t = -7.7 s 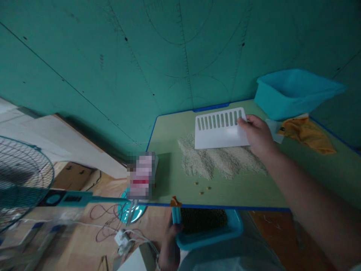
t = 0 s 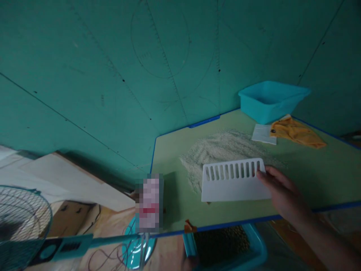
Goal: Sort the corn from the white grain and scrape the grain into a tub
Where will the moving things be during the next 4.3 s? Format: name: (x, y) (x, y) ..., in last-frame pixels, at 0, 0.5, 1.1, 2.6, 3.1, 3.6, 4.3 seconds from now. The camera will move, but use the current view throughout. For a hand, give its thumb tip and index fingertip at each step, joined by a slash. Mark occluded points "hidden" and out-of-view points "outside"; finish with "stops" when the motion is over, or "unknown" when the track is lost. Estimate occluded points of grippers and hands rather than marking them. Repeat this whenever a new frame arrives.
white slotted plastic scraper: (235, 181) (233, 183) (238, 178) (234, 191) (237, 191) (235, 183) (236, 178)
right hand: (256, 172)/(252, 173) (251, 173)/(250, 175) (259, 170)/(259, 170) (250, 178)/(251, 178) (252, 177)/(252, 177) (253, 176)/(251, 174) (255, 170)/(254, 171)

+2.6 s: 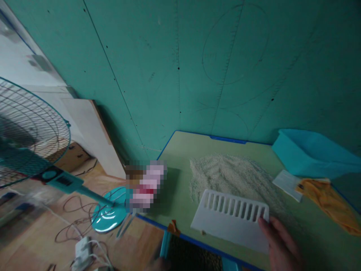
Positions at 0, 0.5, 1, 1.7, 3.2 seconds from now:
white slotted plastic scraper: (232, 220) (236, 221) (237, 213) (241, 209) (230, 202)
right hand: (258, 218)/(255, 217) (262, 218)/(258, 218) (262, 217)/(257, 214) (269, 214)/(263, 213) (255, 211)/(251, 209)

